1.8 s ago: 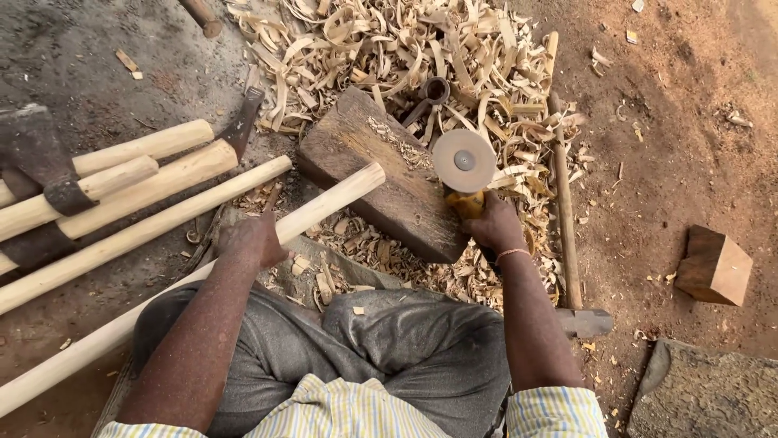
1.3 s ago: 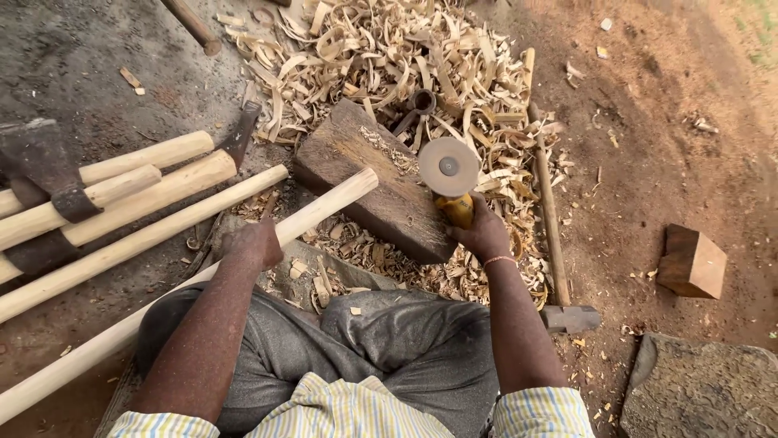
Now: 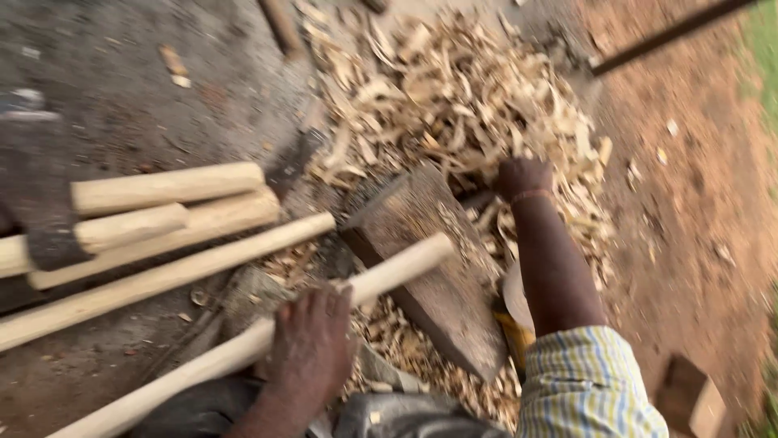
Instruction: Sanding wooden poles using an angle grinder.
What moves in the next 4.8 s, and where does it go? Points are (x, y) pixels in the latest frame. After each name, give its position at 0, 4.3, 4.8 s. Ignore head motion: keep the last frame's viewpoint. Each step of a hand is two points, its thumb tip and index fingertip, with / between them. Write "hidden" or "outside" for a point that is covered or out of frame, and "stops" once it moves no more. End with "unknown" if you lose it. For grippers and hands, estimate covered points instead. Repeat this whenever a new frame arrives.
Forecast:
long pale wooden pole: (249, 344) (378, 356) (375, 331)
rusty iron axe head: (484, 195) (345, 267) (329, 242)
left hand: (352, 344)/(340, 286) (355, 249)/(336, 196) (326, 209)/(319, 178)
right hand: (495, 178)/(509, 180) outside outside/(438, 407)

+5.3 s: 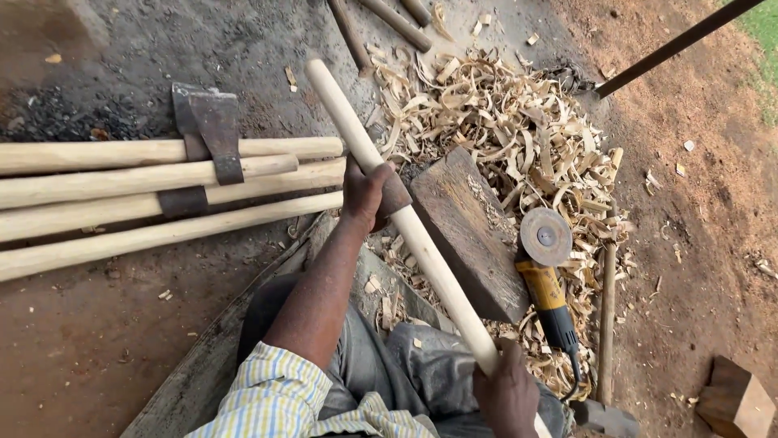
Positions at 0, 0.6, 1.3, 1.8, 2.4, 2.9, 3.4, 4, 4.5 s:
long pale wooden pole: (425, 253) (418, 249) (406, 234) (402, 226) (398, 222) (379, 190) (649, 95) (623, 82) (564, 73)
rusty iron axe head: (387, 198) (396, 215) (395, 211) (393, 209) (394, 215) (395, 210) (454, 189) (564, 151) (576, 179)
left hand: (389, 169)/(373, 149) (403, 185)/(385, 165) (400, 186)/(401, 165) (400, 181)/(397, 166) (403, 185)/(389, 171) (403, 180)/(385, 155) (638, 91)/(634, 40) (637, 123)/(624, 103) (575, 134)/(579, 121)
right hand: (478, 365)/(500, 346) (446, 347)/(453, 316) (428, 350)/(437, 295) (420, 346)/(426, 303) (430, 324)/(438, 297) (422, 317)/(435, 289) (478, 341)/(504, 317) (467, 343)/(487, 322) (645, 247)/(624, 206)

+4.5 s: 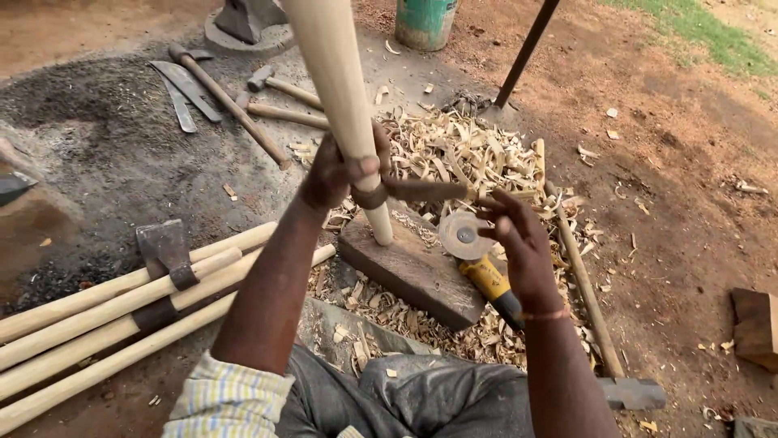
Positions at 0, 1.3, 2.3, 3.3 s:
long pale wooden pole: (350, 128) (518, 124) (462, 77) (499, 112)
rusty iron axe head: (407, 191) (461, 242) (434, 164) (447, 184)
left hand: (380, 163)/(390, 151) (484, 185)/(497, 152) (435, 142)/(448, 139) (459, 176)/(473, 182)
right hand: (498, 219)/(492, 192) (476, 227)/(445, 237) (451, 168)/(454, 151) (454, 201)/(459, 193)

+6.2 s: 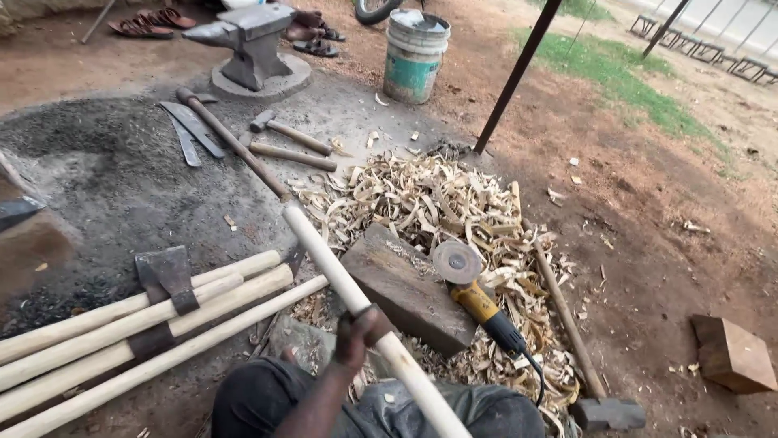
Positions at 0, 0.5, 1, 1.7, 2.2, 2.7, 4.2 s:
long pale wooden pole: (387, 343) (409, 328) (430, 314) (365, 250) (336, 242) (343, 256) (343, 256)
yellow and black angle grinder: (477, 302) (477, 302) (477, 302) (477, 279) (509, 301) (474, 331) (380, 275)
rusty iron axe head: (368, 328) (293, 303) (191, 423) stops
left hand: (374, 312)/(373, 322) (287, 284)/(297, 303) (337, 331)/(332, 325) (314, 318)/(307, 300) (289, 319)/(275, 289) (397, 344)/(377, 313) (403, 297)/(421, 276)

